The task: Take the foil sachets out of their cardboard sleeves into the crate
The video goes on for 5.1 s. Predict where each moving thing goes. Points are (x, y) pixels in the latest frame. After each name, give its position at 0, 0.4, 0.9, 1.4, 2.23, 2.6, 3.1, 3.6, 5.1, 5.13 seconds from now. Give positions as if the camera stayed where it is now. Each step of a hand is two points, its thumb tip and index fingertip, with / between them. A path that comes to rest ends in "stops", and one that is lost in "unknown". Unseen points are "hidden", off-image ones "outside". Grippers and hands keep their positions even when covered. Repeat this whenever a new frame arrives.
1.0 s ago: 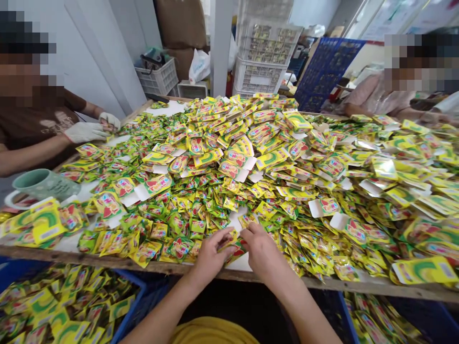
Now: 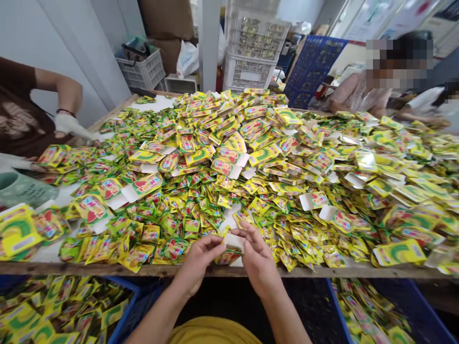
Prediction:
yellow printed cardboard sleeve: (231, 251) (225, 249) (225, 251) (227, 254) (225, 252) (224, 255) (209, 249) hidden hidden hidden
yellow printed cardboard sleeve: (224, 167) (224, 167) (224, 167) (224, 167) (224, 167) (224, 167) (224, 167) (224, 167) (230, 252) (229, 252)
bunch of yellow-green foil sachets: hidden hidden hidden hidden hidden (261, 210) (237, 213) (233, 222) (232, 241) (232, 240)
left hand: (227, 246)/(228, 244) (223, 244)/(223, 240) (225, 239)/(227, 237) (226, 252)/(232, 246) (224, 262)/(239, 251) (224, 259)/(232, 249) (205, 262)/(218, 247) (127, 255)/(132, 250) (235, 249)/(229, 250) (235, 249)/(229, 251)
right hand: (244, 242)/(241, 225) (229, 241)/(223, 236) (226, 241)/(228, 237) (235, 249)/(233, 248) (265, 221)/(261, 215) (264, 218)/(263, 217) (237, 216)/(236, 212) (239, 222)/(234, 216) (240, 239)/(233, 243) (239, 238)/(232, 239)

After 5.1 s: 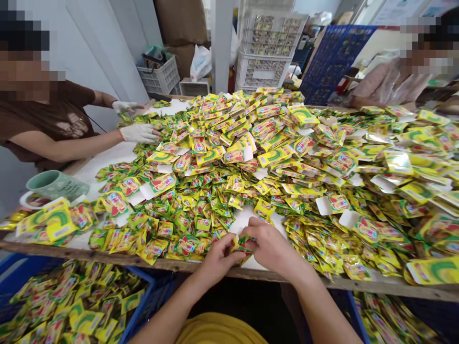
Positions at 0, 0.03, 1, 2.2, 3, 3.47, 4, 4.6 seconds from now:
yellow printed cardboard sleeve: (240, 253) (239, 253) (236, 257) (242, 253) (107, 328) hidden hidden hidden
yellow printed cardboard sleeve: (237, 156) (237, 156) (237, 156) (237, 156) (237, 156) (237, 156) (245, 152) (236, 228)
bunch of yellow-green foil sachets: hidden hidden hidden hidden (228, 211) (239, 250) (236, 260) (253, 222)
left hand: (245, 251)/(239, 252) (245, 251)/(239, 252) (232, 244)/(240, 245) (234, 259)/(242, 251) (116, 308)/(115, 307) (184, 238)/(188, 237) (252, 171)/(259, 163) (237, 234)/(235, 221)
right hand: (250, 241)/(243, 244) (249, 240)/(242, 241) (253, 247)/(247, 243) (249, 254)/(242, 250) (236, 215)/(225, 211) (243, 245)/(240, 241) (242, 264)/(237, 262) (252, 222)/(254, 228)

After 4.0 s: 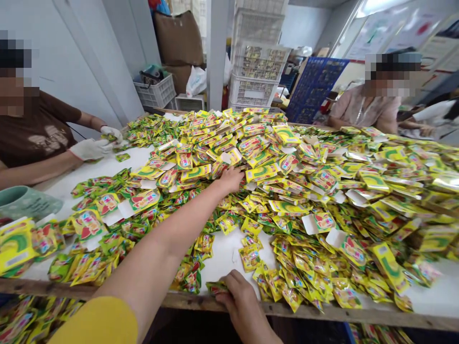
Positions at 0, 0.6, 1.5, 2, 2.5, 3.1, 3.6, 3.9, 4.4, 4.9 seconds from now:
yellow printed cardboard sleeve: (231, 167) (218, 249) (216, 280) (218, 282) (217, 282) (220, 283) (217, 287) (221, 283) (219, 280) (222, 279)
bunch of yellow-green foil sachets: (217, 288) (236, 243) (218, 268) (221, 267) (224, 260) hidden hidden hidden hidden hidden
left hand: (239, 187)/(245, 178) (220, 256)/(218, 241) (227, 277)/(227, 265) (228, 280)/(227, 265) (228, 280)/(227, 268) (227, 283)/(229, 275) (227, 284)/(231, 275) (217, 274)/(227, 267) (220, 265)/(223, 260) (225, 259)/(230, 265)
right hand: (223, 292)/(218, 290) (234, 243)/(236, 250) (225, 263)/(222, 269) (225, 260)/(224, 262) (227, 263)/(232, 259) (234, 271)/(227, 277) (221, 288)/(220, 280) (232, 276)/(230, 275) (227, 269)/(226, 261) (229, 265)/(230, 262)

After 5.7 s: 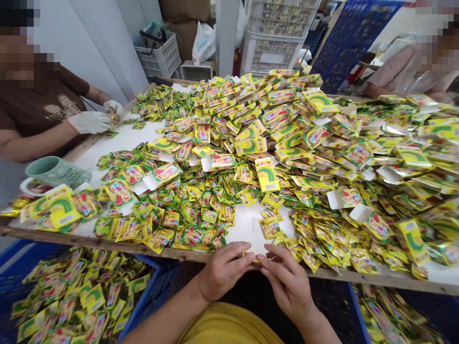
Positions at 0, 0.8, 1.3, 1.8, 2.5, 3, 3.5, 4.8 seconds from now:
yellow printed cardboard sleeve: (219, 161) (219, 161) (218, 160) (232, 189) (260, 246) (259, 251) (256, 253) (260, 249)
bunch of yellow-green foil sachets: hidden (226, 212) (227, 224) (255, 222) (272, 227) (263, 243) hidden hidden
right hand: (266, 271)/(257, 258) (230, 211)/(221, 206) (228, 222)/(227, 219) (257, 223)/(259, 223) (274, 232)/(269, 225) (275, 247)/(261, 243) (261, 258)/(259, 255) (268, 251)/(261, 246)

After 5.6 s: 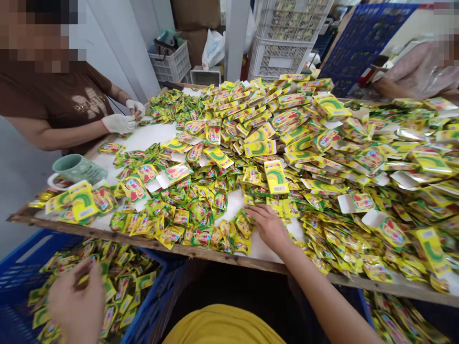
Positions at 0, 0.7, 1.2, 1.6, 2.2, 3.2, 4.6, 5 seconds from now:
yellow printed cardboard sleeve: (276, 177) (276, 177) (276, 177) (276, 177) (272, 171) (263, 243) stops
bunch of yellow-green foil sachets: (244, 222) (261, 228) (259, 233) (257, 223) (276, 230) hidden hidden hidden
right hand: (255, 218)/(242, 210) (269, 231)/(268, 228) (263, 237)/(266, 235) (258, 225)/(258, 221) (275, 233)/(271, 232) (283, 249)/(265, 244) (274, 242)/(267, 236) (272, 240)/(270, 236)

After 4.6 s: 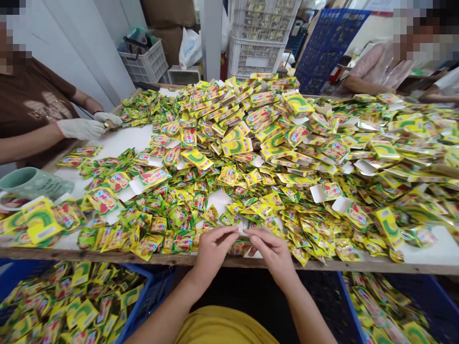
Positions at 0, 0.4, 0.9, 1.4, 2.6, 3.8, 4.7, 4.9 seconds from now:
yellow printed cardboard sleeve: (242, 242) (243, 241) (244, 249) (110, 328) hidden hidden hidden hidden
yellow printed cardboard sleeve: hidden hidden hidden hidden (260, 162) (244, 234) (240, 237) (241, 246)
bunch of yellow-green foil sachets: hidden hidden hidden (256, 220) (240, 242) (277, 223) hidden hidden
left hand: (237, 236)/(240, 232) (242, 235)/(247, 231) (240, 252)/(250, 245) (130, 305)/(132, 303) (271, 179)/(270, 168) (246, 228)/(241, 215) (251, 249)/(250, 239) (250, 252)/(248, 248)
right hand: (250, 239)/(243, 233) (247, 237)/(246, 233) (257, 251)/(247, 243) (260, 230)/(252, 223) (243, 247)/(240, 243) (268, 225)/(265, 220) (254, 244)/(243, 242) (253, 241)/(250, 253)

